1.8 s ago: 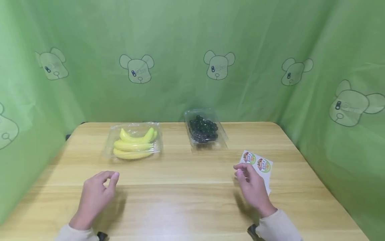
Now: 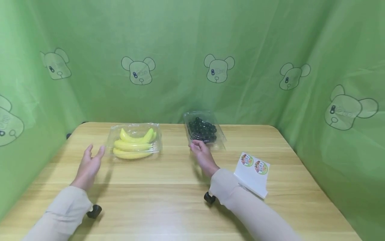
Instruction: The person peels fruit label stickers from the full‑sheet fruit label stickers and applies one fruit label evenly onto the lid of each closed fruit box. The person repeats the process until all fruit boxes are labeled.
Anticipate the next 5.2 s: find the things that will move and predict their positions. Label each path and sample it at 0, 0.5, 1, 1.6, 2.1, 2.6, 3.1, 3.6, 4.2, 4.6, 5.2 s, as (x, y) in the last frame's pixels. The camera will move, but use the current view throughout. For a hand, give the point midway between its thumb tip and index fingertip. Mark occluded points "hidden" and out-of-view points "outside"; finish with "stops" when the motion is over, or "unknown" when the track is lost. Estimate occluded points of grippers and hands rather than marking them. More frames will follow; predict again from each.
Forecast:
right hand: (201, 142) (196, 140) (191, 138) (187, 135) (183, 135) (178, 138) (171, 141) stops

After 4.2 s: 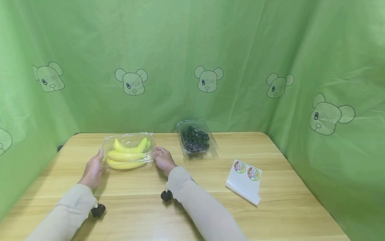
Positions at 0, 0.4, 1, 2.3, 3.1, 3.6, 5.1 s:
clear plastic box of bananas: (129, 151) (128, 151) (129, 150) (132, 151) (134, 150) (136, 151) (143, 154)

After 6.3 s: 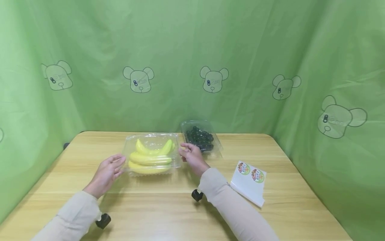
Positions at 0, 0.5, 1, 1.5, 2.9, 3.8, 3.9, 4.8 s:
clear plastic box of bananas: (152, 154) (154, 155) (156, 156) (160, 158) (160, 159) (163, 161) (164, 161) (166, 165)
left hand: (134, 155) (135, 156) (137, 157) (140, 158) (141, 160) (143, 161) (143, 162) (146, 166)
right hand: (189, 146) (192, 147) (194, 148) (198, 149) (199, 152) (201, 154) (202, 154) (204, 158)

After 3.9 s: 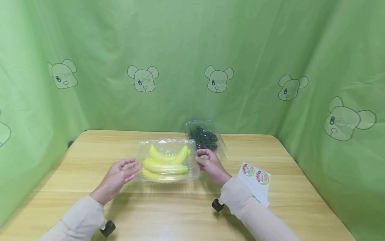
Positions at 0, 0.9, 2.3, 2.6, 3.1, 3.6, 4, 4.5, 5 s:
clear plastic box of bananas: (167, 161) (170, 165) (175, 171) (176, 173) (177, 176) stops
left hand: (147, 162) (150, 166) (157, 170) (158, 171) (159, 174) (159, 176) stops
right hand: (206, 155) (208, 158) (215, 163) (216, 165) (217, 168) (217, 171) (217, 172) stops

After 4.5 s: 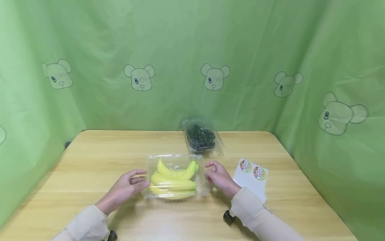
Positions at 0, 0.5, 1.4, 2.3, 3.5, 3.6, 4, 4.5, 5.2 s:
right hand: (215, 170) (215, 171) (217, 171) (226, 168) (246, 168) (248, 168) (258, 169) (263, 169) (265, 174)

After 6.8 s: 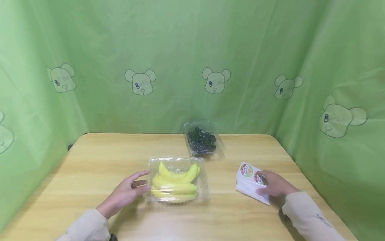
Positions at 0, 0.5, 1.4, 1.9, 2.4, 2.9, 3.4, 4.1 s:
left hand: (160, 176) (160, 177) (160, 172) (163, 166) (174, 164) (196, 172) (208, 182) (231, 166)

